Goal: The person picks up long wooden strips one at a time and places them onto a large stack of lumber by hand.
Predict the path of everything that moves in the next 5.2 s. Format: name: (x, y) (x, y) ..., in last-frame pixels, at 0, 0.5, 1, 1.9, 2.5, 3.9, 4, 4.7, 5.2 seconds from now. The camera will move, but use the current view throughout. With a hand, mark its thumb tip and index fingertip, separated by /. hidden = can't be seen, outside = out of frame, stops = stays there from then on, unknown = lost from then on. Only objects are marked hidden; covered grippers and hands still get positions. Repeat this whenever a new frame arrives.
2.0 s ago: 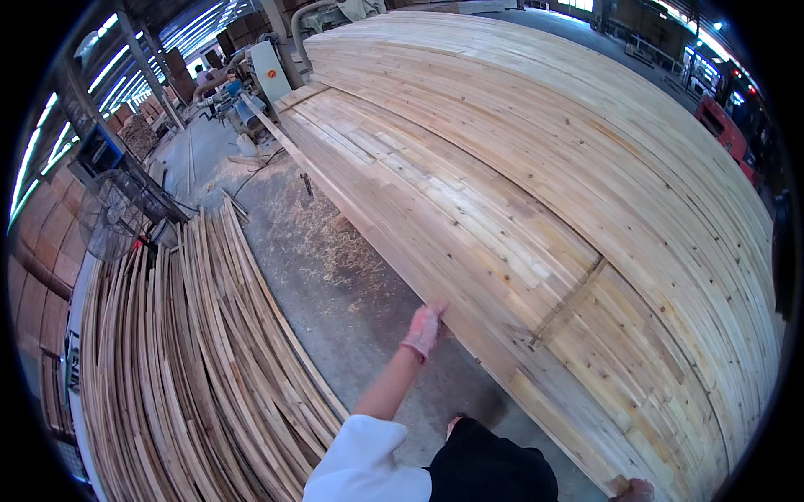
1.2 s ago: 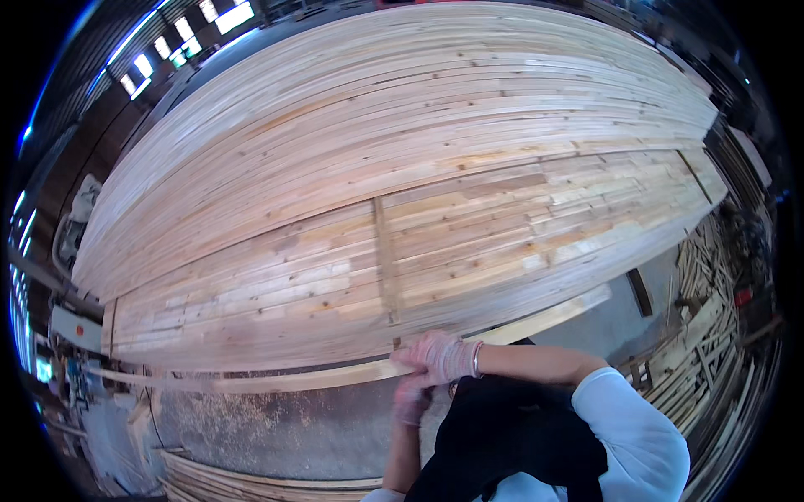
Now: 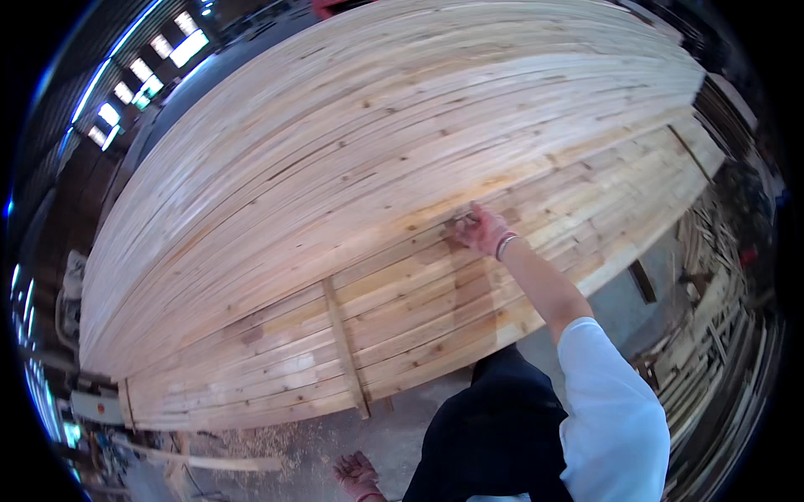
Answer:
long wooden strip: (408, 245) (366, 288) (324, 319) (303, 461) (327, 500) outside outside (340, 487) (317, 483)
long wooden strip: hidden (369, 284) (333, 306) (309, 307) stops
left hand: (330, 466)/(337, 464) (342, 451)/(352, 460) (367, 430)/(375, 424) (394, 440)/(401, 435) (373, 463)/(374, 458) (281, 453)/(287, 445) (269, 454)/(275, 446) (392, 446)/(400, 434) (404, 446)/(417, 434)
right hand: (471, 203)/(468, 212) (478, 240)/(477, 250) (526, 254)/(515, 231) (634, 367)/(641, 352) (590, 364)/(591, 349) (577, 364)/(578, 335) (559, 373)/(560, 345) (428, 444)/(419, 420) (433, 444)/(429, 429)

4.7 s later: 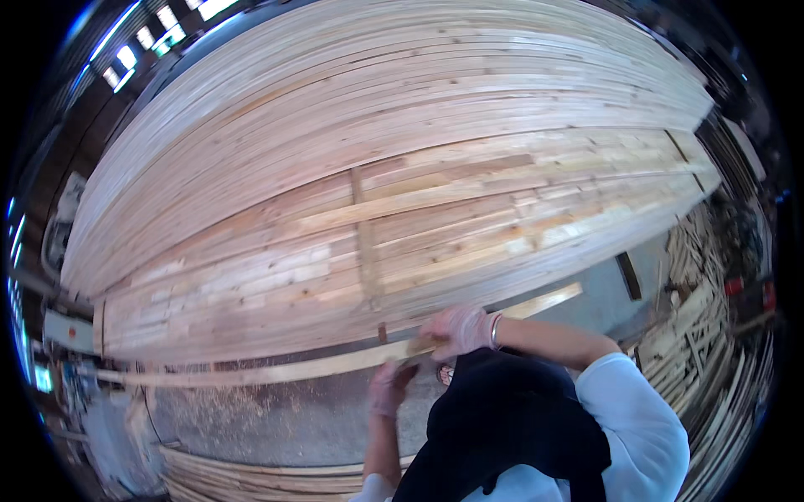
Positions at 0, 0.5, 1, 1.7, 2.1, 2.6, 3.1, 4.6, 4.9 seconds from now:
long wooden strip: (352, 361) (327, 354) (248, 368) (117, 375) (117, 375) (117, 375) hidden hidden hidden
long wooden strip: (402, 203) (402, 203) (478, 202) (435, 321) (416, 360) (352, 356) (385, 370) (368, 378) (347, 379)
left hand: (392, 361)/(400, 351) (406, 360)/(419, 352) (323, 360)/(331, 366) (399, 323)/(416, 325) (406, 342)/(408, 349) (435, 335)/(439, 339) (473, 334)/(474, 335) (498, 331)/(504, 327) (467, 344)/(470, 337)
right hand: (435, 352)/(427, 328) (438, 357)/(434, 344) (558, 186)/(558, 185) (589, 306)/(579, 307) (613, 326)/(619, 323) (607, 308)/(607, 298) (636, 278)/(635, 271) (619, 263)/(623, 257) (641, 252)/(643, 242)

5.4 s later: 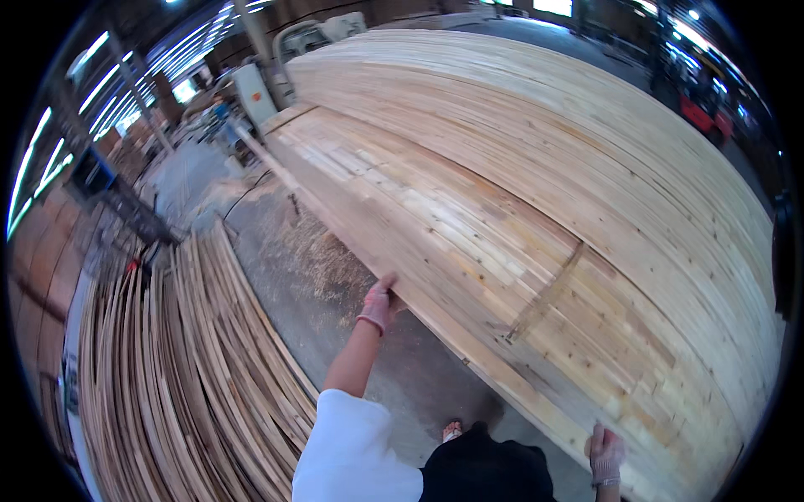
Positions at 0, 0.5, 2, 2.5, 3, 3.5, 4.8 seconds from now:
long wooden strip: (402, 291) (485, 340) (602, 125) (602, 125) (602, 125) (602, 125) hidden
bunch of wooden strips: (565, 169) (565, 169) (565, 169) (646, 231) (595, 310) (524, 265) (524, 265)
long wooden strip: hidden hidden hidden hidden hidden (629, 255) (385, 337)
left hand: (393, 276)/(398, 276) (498, 419)/(510, 411) (605, 177)/(603, 128) (610, 181)/(613, 143) (571, 273)/(579, 237) (581, 323)/(588, 324) (497, 411)/(505, 414)
right hand: (596, 428)/(597, 438) (466, 371)/(477, 361) (741, 292)/(759, 279) (741, 315)/(761, 292) (681, 387)/(692, 379) (654, 433)/(669, 412) (501, 421)/(506, 398)

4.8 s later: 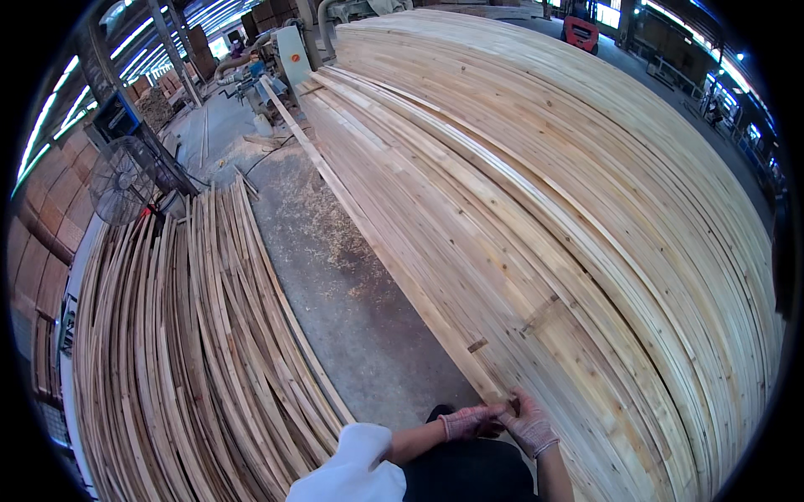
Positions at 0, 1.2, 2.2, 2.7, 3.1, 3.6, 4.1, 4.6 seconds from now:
long wooden strip: (421, 307) (414, 224) (511, 333) (495, 279) (472, 214) (423, 105) (423, 105) hidden
long wooden strip: hidden hidden (608, 365) (620, 385) (607, 396) (490, 392) (476, 388) (450, 345)
left hand: (497, 403)/(503, 408) (407, 237)/(417, 239) (408, 284)/(415, 294) (470, 368)/(473, 378) (524, 374)/(527, 384) (502, 392)/(501, 395) (502, 402)/(505, 403) (524, 427)/(525, 428)
right hand: (501, 414)/(509, 392) (580, 440)/(585, 441) (599, 432)/(617, 425) (638, 427)/(649, 418) (630, 435)/(636, 430) outside outside outside

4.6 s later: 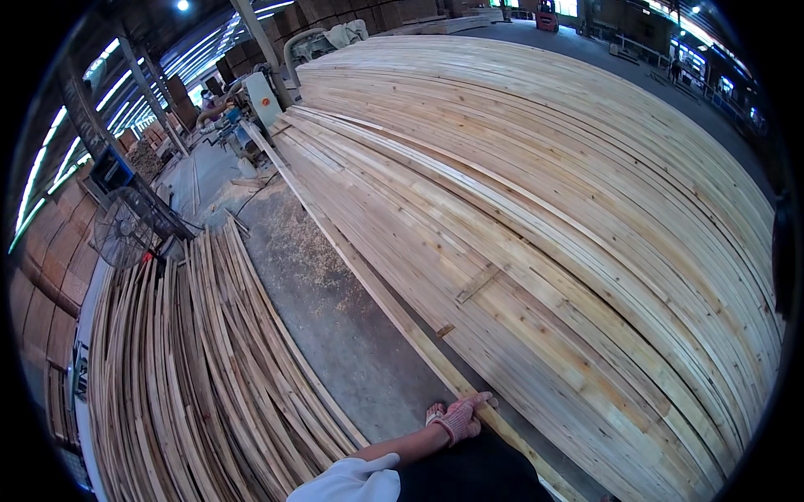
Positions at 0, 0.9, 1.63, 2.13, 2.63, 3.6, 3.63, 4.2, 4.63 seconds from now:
long wooden strip: (408, 326) (383, 310) (387, 307) (338, 249) (340, 222) (470, 273) (463, 271) (300, 140) (300, 140)
long wooden strip: hidden hidden hidden hidden hidden (566, 323) (566, 323) (505, 278) (404, 306)
left hand: (487, 395)/(489, 397) (470, 390)/(475, 395) (462, 370)/(473, 373) (388, 262)/(398, 265) (428, 326)/(445, 330) (436, 350)/(444, 362) (431, 338)/(440, 349) (432, 317)/(455, 327) (430, 320)/(445, 327)
right hand: outside/(606, 495) (496, 396)/(496, 401) (626, 491)/(627, 501) (594, 436)/(598, 441) (477, 349)/(485, 351) (544, 362)/(555, 356) (570, 368)/(580, 361) (641, 392)/(643, 383) (555, 483)/(553, 483)

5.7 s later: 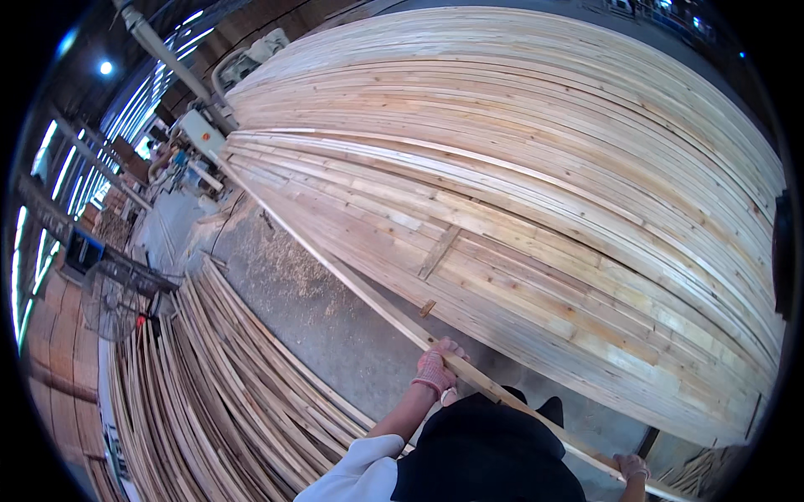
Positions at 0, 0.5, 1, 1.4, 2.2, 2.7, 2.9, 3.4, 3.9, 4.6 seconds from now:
long wooden strip: (415, 333) (359, 306) (358, 303) (359, 323) (336, 291) (304, 255) (323, 263) (341, 279) (343, 264) (250, 200)
long wooden strip: hidden hidden hidden hidden hidden hidden hidden hidden (507, 266) (466, 258)
left hand: (448, 339)/(448, 342) (413, 325)/(414, 326) (411, 332)/(420, 331) (479, 387)/(500, 388) (394, 313)/(405, 308) (327, 260)/(339, 258) (390, 317)/(406, 322) (363, 296)/(371, 300) (418, 320)/(430, 329) (411, 312)/(428, 318)
right hand: (615, 467)/(615, 463) (606, 444)/(607, 442) (566, 391)/(571, 405) (462, 379)/(462, 364) (647, 421)/(650, 421) (528, 341)/(537, 356) (458, 325)/(471, 329) (487, 360)/(501, 364) (486, 318)/(496, 304) (621, 334)/(622, 327)

